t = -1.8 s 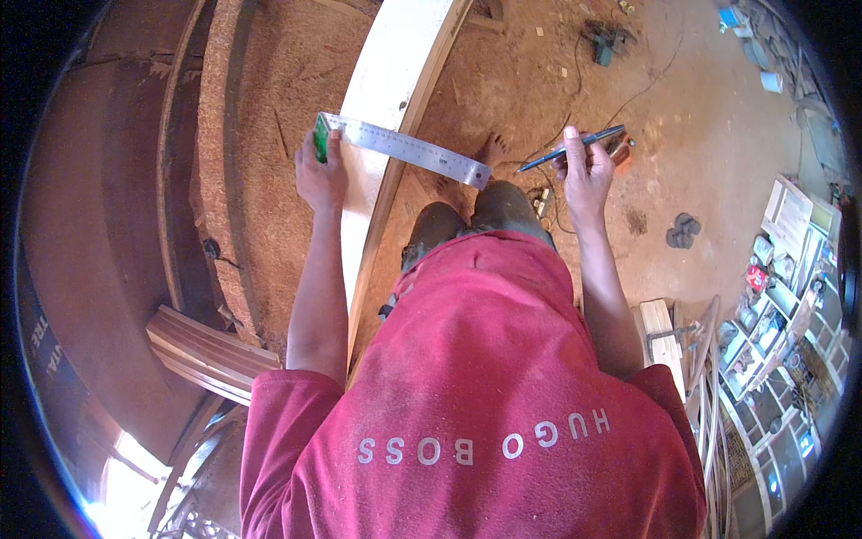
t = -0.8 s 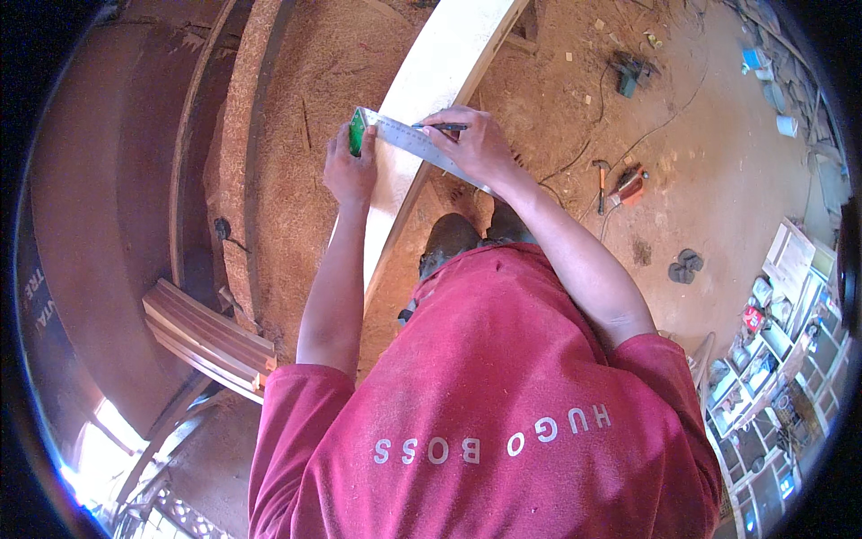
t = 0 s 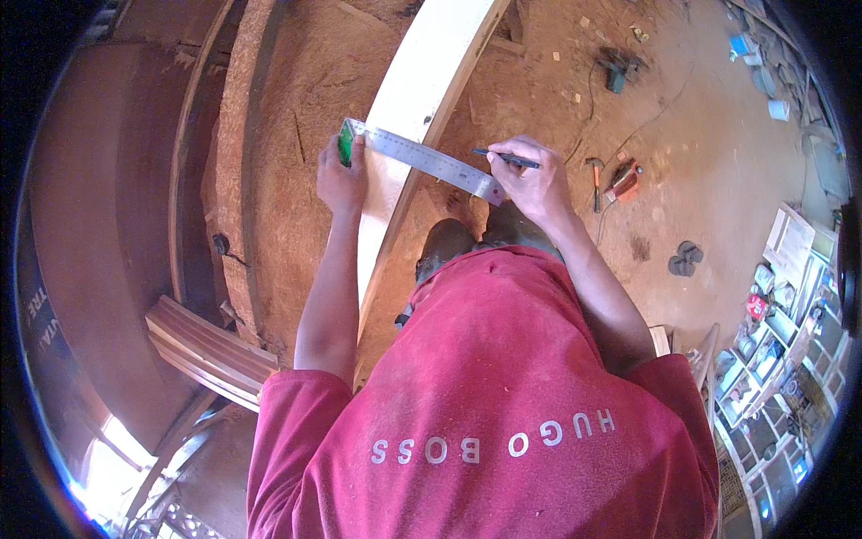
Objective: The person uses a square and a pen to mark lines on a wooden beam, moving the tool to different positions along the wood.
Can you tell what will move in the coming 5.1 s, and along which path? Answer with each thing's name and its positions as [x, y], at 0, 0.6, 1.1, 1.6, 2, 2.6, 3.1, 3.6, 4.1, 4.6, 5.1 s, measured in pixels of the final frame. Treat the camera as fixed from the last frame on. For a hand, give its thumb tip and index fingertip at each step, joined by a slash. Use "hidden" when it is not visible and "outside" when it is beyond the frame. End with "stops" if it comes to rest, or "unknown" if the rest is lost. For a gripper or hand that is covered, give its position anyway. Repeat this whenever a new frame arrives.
metal try square with green handle: [409, 151] [410, 149] [410, 149] [407, 150] [406, 150] [403, 148] [406, 153] [418, 129] stops
dark blue pen: [508, 158] [513, 155] [510, 150] [477, 140] [446, 130] [418, 128] [498, 151] [557, 141] [567, 138] [565, 129] [538, 120]
left hand: [361, 139]/[336, 135] [360, 137]/[335, 132] [360, 136]/[336, 130] [359, 137]/[336, 133] [361, 138]/[335, 133] [363, 138]/[338, 135] [359, 142]/[335, 137] [366, 117]/[340, 115] [369, 112]/[343, 108] stops
right hand: [492, 159]/[492, 152] [499, 156]/[500, 148] [493, 151]/[494, 143] [465, 142]/[463, 132] [436, 134]/[435, 126] [408, 135]/[411, 130] [487, 154]/[490, 148] [545, 139]/[547, 136] [553, 135]/[556, 132] [550, 126]/[552, 123] [518, 118]/[520, 114]

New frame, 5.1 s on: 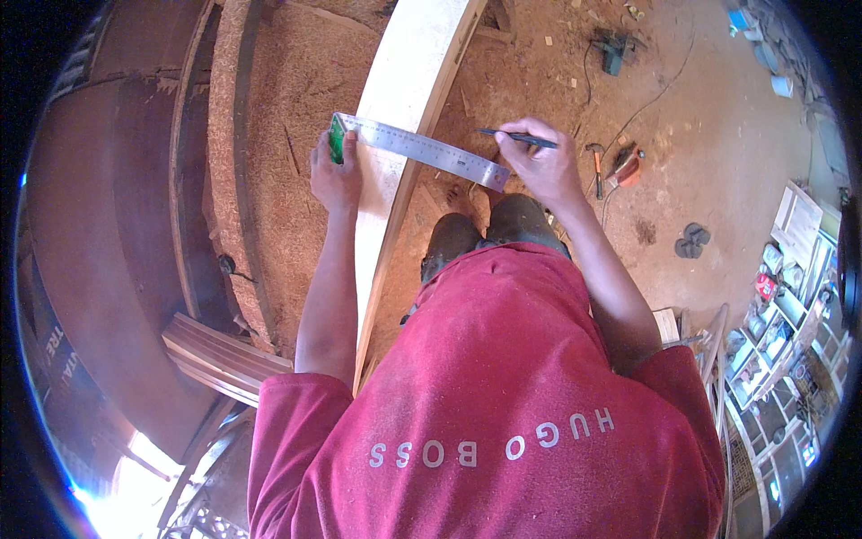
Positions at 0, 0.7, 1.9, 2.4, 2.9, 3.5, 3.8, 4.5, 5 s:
metal try square with green handle: [405, 143] [393, 138] [408, 138] [407, 137] [407, 136] [401, 134] [398, 135] [406, 135] [405, 228]
dark blue pen: [520, 137] [416, 118] [523, 142] [514, 137] [501, 131] [448, 116] [416, 111] [512, 141] [554, 134]
left hand: [352, 135]/[325, 132] [353, 133]/[328, 131] [353, 128]/[326, 127] [352, 129]/[326, 126] [354, 129]/[328, 128] [355, 128]/[331, 125] [354, 128]/[332, 127] [354, 129]/[329, 126] [362, 231]/[336, 227]
right hand: [498, 137]/[501, 132] [403, 126]/[404, 119] [508, 143]/[512, 135] [499, 139]/[502, 131] [486, 133]/[488, 125] [434, 121]/[435, 115] [403, 118]/[406, 113] [497, 143]/[502, 139] [540, 131]/[542, 129]

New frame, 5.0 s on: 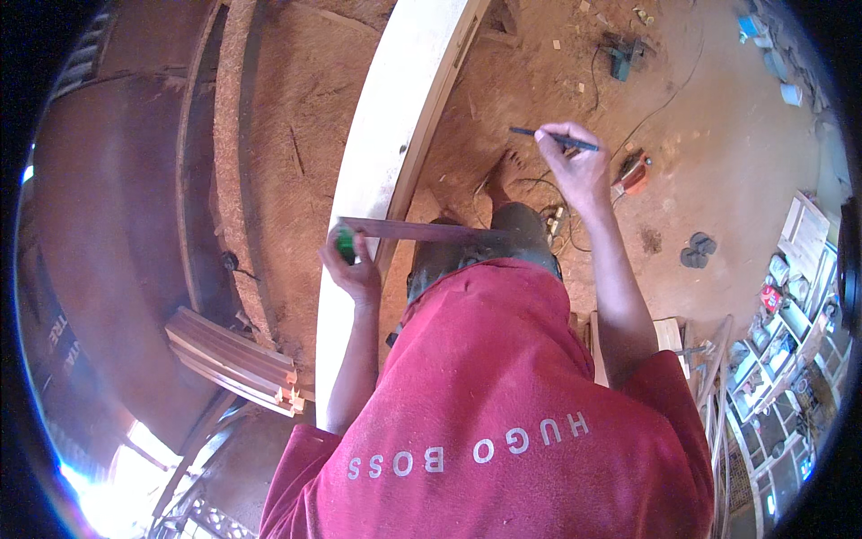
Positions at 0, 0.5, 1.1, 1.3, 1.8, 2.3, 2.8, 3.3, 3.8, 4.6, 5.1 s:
metal try square with green handle: [404, 230] [330, 267] [368, 274] [370, 267] [370, 263] [371, 264] [371, 265] [369, 264] [363, 264] [367, 266] [369, 269]
dark blue pen: [555, 139] [535, 250] [524, 298] [517, 300] [501, 300] [487, 301] [470, 298] [392, 282] [372, 278] [411, 312] [421, 311]
left hand: [361, 232]/[336, 227] [291, 284]/[282, 284] [322, 272]/[305, 263] [325, 263]/[306, 256] [325, 261]/[305, 251] [325, 261]/[306, 251] [326, 262]/[306, 253] stops
right hand: [541, 135]/[543, 133] [520, 245]/[522, 241] [511, 293]/[515, 288] [508, 297]/[512, 291] [488, 297]/[493, 290] [473, 299]/[477, 292] [454, 297]/[459, 290] [383, 289]/[383, 278] [363, 286]/[364, 277] [402, 315]/[403, 307] [410, 314]/[411, 304]

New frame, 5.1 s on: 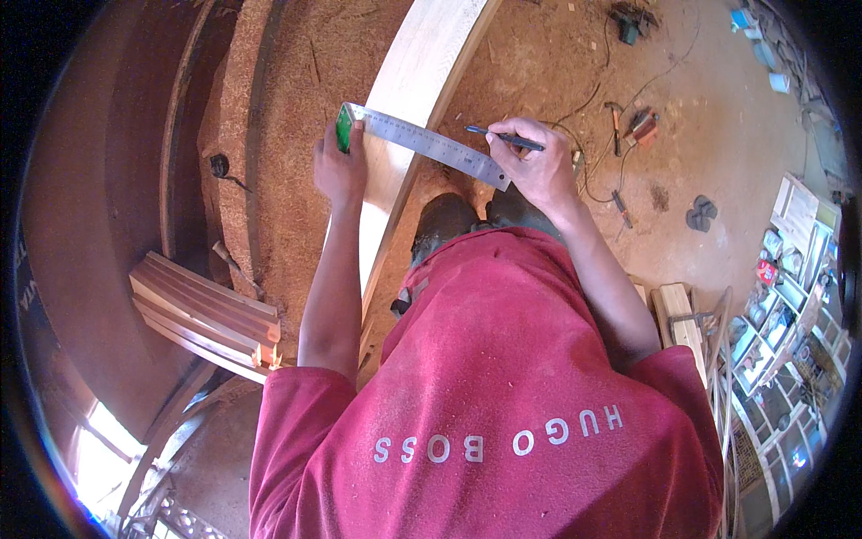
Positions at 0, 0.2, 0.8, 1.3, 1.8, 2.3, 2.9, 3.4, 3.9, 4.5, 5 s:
metal try square with green handle: [412, 136] [413, 135] [413, 136] [407, 133] [405, 130] [403, 129] [408, 162] [395, 183] [401, 162] stops
dark blue pen: [506, 137] [509, 139] [504, 134] [452, 118] [437, 116] [432, 120] [536, 167] [551, 194] [551, 200] [538, 194] [526, 187]
left hand: [360, 126]/[333, 123] [361, 124]/[334, 121] [362, 125]/[333, 121] [363, 123]/[336, 121] [363, 123]/[337, 120] [364, 123]/[337, 120] [354, 151]/[328, 146] [341, 170]/[315, 167] [346, 152]/[320, 148] stops
right hand: [493, 140]/[494, 130] [494, 140]/[496, 130] [490, 137]/[493, 128] [441, 123]/[441, 115] [423, 123]/[423, 117] [420, 124]/[419, 117] [522, 168]/[525, 161] [537, 194]/[540, 188] [538, 199]/[539, 193] [525, 194]/[527, 188] [512, 186]/[514, 181]

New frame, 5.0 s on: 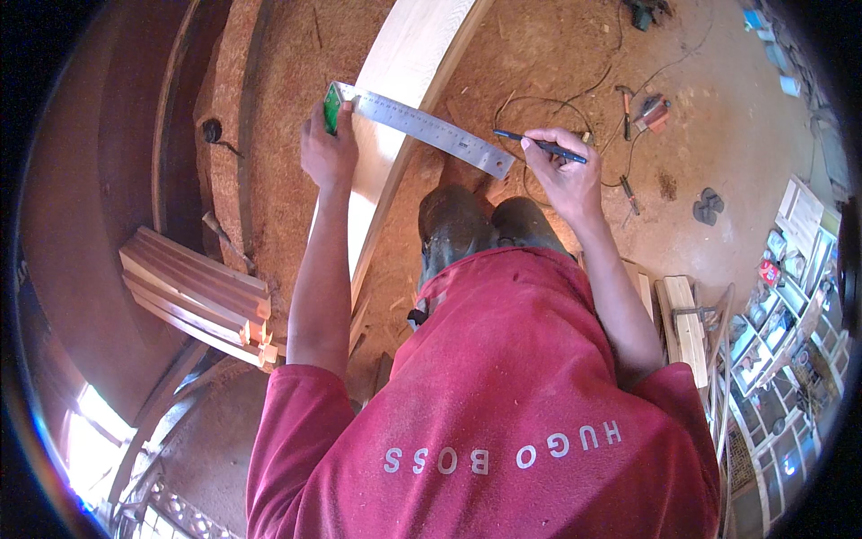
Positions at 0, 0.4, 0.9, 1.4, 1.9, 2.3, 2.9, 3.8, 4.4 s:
dark blue pen: [541, 146] [493, 122] [424, 93] [438, 106] [512, 134] [518, 130] [514, 126] [434, 100] [430, 107]
right hand: [527, 143]/[528, 139] [479, 124]/[479, 116] [413, 100]/[413, 95] [425, 110]/[428, 105] [497, 136]/[498, 127] [502, 132]/[504, 124] [499, 127]/[501, 120] [421, 107]/[420, 98] [419, 113]/[421, 107]

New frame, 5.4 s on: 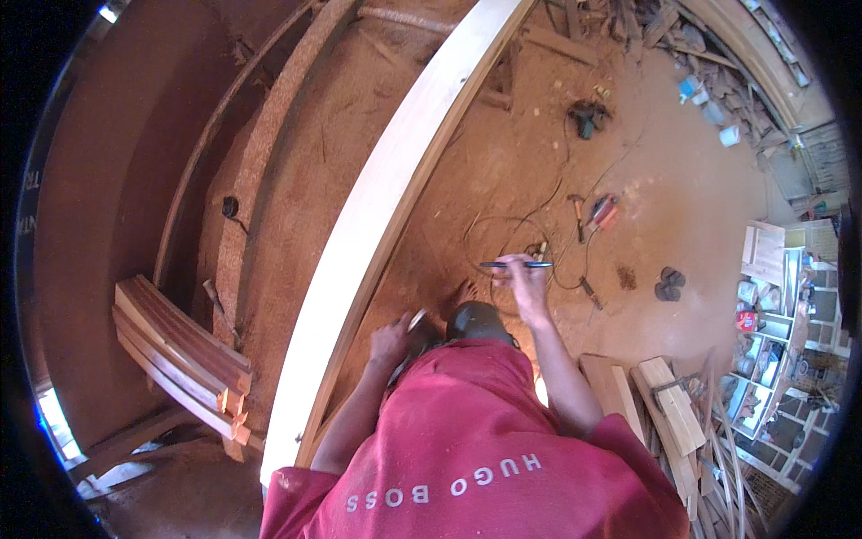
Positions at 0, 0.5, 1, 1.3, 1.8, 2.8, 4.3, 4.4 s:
metal try square with green handle: [416, 321] [381, 404] [423, 357] [435, 338] [441, 356] [489, 397] [290, 450] [291, 448]
dark blue pen: [516, 264] [433, 172] [419, 118] [457, 44] [495, 9] [318, 309] [244, 400] [244, 400]
left hand: [410, 331]/[406, 317] [381, 399]/[368, 405] [426, 347]/[417, 362] [436, 330]/[429, 347] [442, 344]/[439, 360] [490, 391]/[496, 404] [264, 425]/[259, 434] [264, 423]/[258, 432]
right hand: [506, 257]/[499, 260] [421, 178]/[422, 175] [413, 127]/[411, 126] [447, 51]/[445, 51] [490, 13]/[490, 13] [320, 321]/[316, 319] [261, 407]/[262, 405] [261, 407]/[263, 405]

